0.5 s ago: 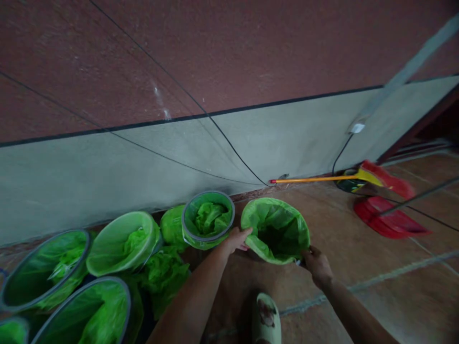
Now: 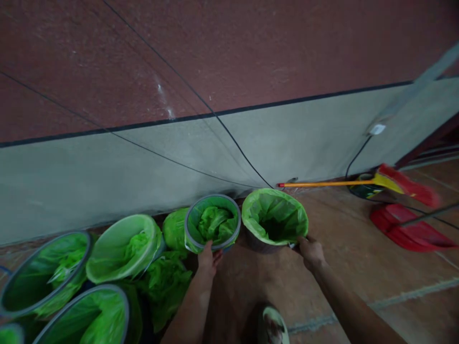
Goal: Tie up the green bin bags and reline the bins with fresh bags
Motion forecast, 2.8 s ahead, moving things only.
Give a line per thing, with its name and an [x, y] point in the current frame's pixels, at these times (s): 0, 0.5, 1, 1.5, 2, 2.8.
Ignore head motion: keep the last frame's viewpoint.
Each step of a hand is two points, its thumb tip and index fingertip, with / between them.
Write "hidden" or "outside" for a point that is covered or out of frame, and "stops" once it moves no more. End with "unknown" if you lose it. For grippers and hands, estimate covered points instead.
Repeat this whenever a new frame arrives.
dark bin lined with a green bag: [275, 220] [269, 221] [272, 221] [277, 215] [283, 210] [283, 210]
small blue bin with grey rim and green bag: [213, 224] [211, 230] [208, 237] stops
right hand: [295, 238]/[295, 236] [286, 239]/[286, 238] [287, 240]/[288, 240] unknown

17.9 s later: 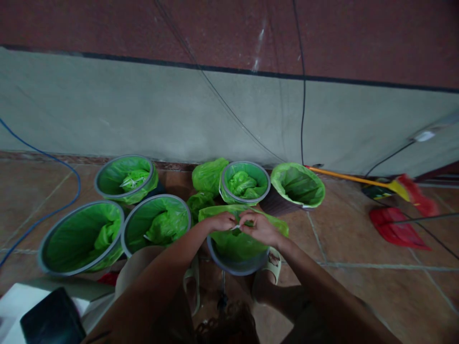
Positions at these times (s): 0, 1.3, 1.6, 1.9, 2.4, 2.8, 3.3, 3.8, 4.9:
left hand: [236, 224]/[238, 226] [237, 225]/[239, 228] [235, 214]/[236, 207] [237, 214]/[238, 213] [236, 204]/[240, 206] [232, 171]/[240, 171] [249, 196]/[253, 192] [248, 212]/[252, 218] [245, 214]/[252, 214]

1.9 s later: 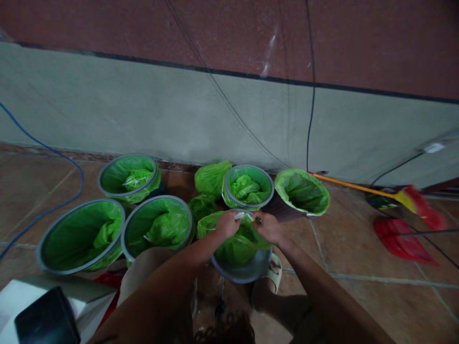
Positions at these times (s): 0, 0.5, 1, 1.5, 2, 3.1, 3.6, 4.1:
left hand: [239, 219]/[241, 218] [239, 209]/[243, 210] [238, 176]/[245, 176] [254, 202]/[257, 197] [251, 218]/[255, 224] [248, 220]/[256, 220] [255, 212]/[256, 211] [252, 211]/[255, 215]
right hand: [253, 224]/[251, 221] [260, 202]/[257, 204] [279, 192]/[276, 196] [258, 198]/[255, 206] [273, 192]/[268, 188] [259, 219]/[253, 220] unknown

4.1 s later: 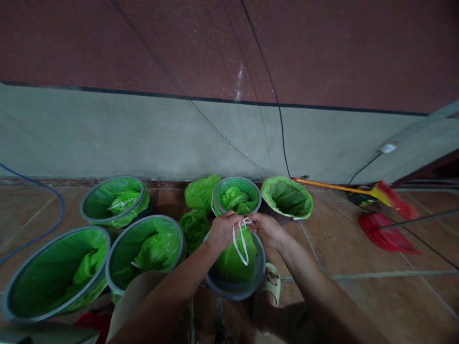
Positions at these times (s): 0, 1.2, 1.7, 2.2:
right hand: [248, 220]/[249, 222] [246, 216]/[251, 229] [244, 226]/[238, 218] unknown

